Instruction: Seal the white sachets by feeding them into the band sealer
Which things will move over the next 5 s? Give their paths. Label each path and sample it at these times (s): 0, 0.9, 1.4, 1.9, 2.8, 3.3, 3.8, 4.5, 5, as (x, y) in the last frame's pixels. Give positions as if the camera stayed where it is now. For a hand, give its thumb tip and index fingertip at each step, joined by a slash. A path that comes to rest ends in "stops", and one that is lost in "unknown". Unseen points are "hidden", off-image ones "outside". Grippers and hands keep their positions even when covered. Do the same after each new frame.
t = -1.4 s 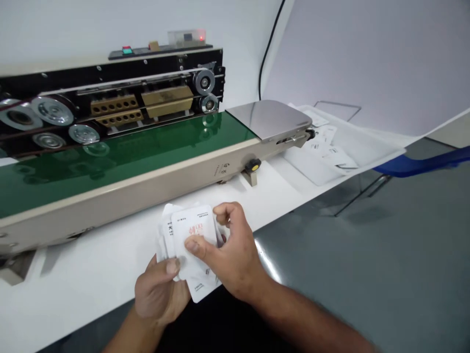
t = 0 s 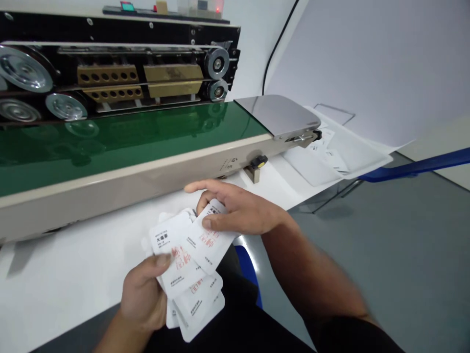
stack of white sachets: (187, 275) (185, 271) (182, 266) (179, 262) (183, 245) (183, 238) (183, 233) (183, 267) (187, 263)
white sachet: hidden (200, 243) (247, 187) (234, 88) (195, 87) stops
white sachet: hidden hidden hidden hidden (197, 231) (265, 108) (227, 77) outside outside
white sachet: hidden hidden hidden hidden hidden hidden (188, 223) (192, 219) (277, 109)
left hand: (168, 254)/(185, 235) (182, 262)/(192, 265) unknown

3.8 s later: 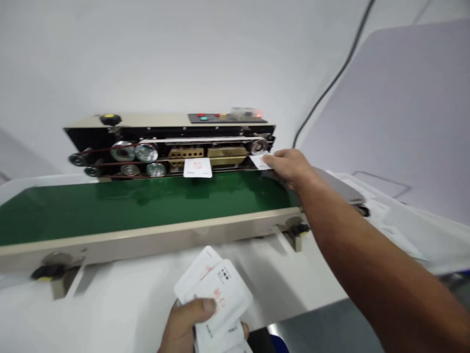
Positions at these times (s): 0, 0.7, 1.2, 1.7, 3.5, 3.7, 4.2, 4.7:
stack of white sachets: (215, 302) (219, 351) (220, 346) (221, 343) (211, 346) (210, 335) (213, 337) (217, 339)
white sachet: (261, 161) (116, 178) (116, 178) (116, 178) (116, 178) (116, 178) hidden hidden
white sachet: (224, 292) (227, 289) (317, 197) (264, 165) (75, 183) stops
white sachet: hidden hidden hidden (220, 285) (245, 172) stops
white sachet: hidden hidden hidden hidden (223, 325) (224, 306) (302, 197) (262, 168)
left hand: (212, 301)/(223, 279) (204, 284)/(231, 289) unknown
right hand: (263, 159)/(267, 161) (234, 272)/(235, 272) (313, 200)/(325, 176) (261, 161)/(266, 160) (256, 238)/(265, 215) (225, 320)/(232, 276) (295, 193)/(296, 188) (265, 164)/(271, 157)

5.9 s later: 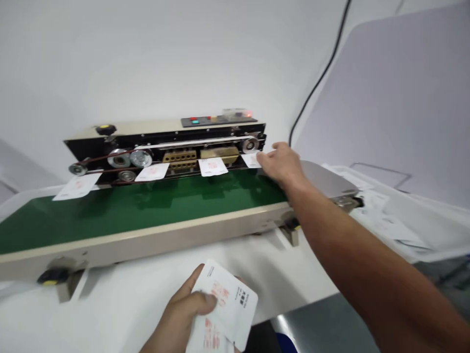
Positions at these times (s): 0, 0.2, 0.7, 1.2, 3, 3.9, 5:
stack of white sachets: (217, 319) (202, 327) (215, 321) (227, 316) (216, 289) (222, 282) (222, 296)
white sachet: (252, 159) (240, 169) (240, 169) (240, 169) (240, 169) (240, 169) hidden
white sachet: (229, 299) (224, 295) (285, 190) (254, 166) (185, 168) stops
white sachet: hidden hidden hidden (229, 311) (270, 157) (234, 166) (234, 166)
white sachet: hidden hidden hidden hidden (216, 288) (229, 259) (252, 165)
right hand: (256, 160)/(264, 151) (228, 239)/(230, 215) (290, 185)/(283, 182) (261, 163)/(262, 163) (269, 155)/(272, 157) (232, 279)/(232, 257) (258, 161)/(258, 165)

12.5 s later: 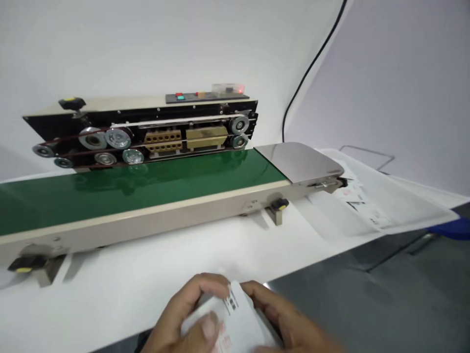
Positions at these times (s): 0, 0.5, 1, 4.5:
stack of white sachets: (228, 322) (227, 328) (224, 318) (199, 293)
left hand: (213, 307)/(227, 296) (229, 322)/(204, 267) (172, 283)/(173, 247) (203, 280)/(186, 256)
right hand: outside/(231, 298) (230, 314)/(240, 278) (224, 321)/(234, 269) (246, 139)/(247, 141)

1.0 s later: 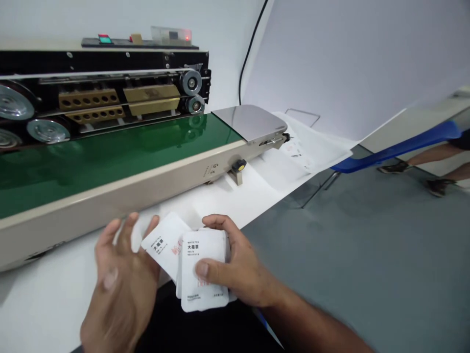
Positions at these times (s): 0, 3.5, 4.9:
stack of white sachets: (197, 267) (173, 255) (175, 245)
white sachet: hidden (202, 101) (144, 118)
white sachet: hidden (181, 256) (204, 101)
left hand: (133, 254)/(133, 222) (173, 243)/(158, 228) (175, 232)/(160, 220)
right hand: (195, 269)/(204, 225) (204, 95)/(206, 98) (207, 97)/(207, 98)

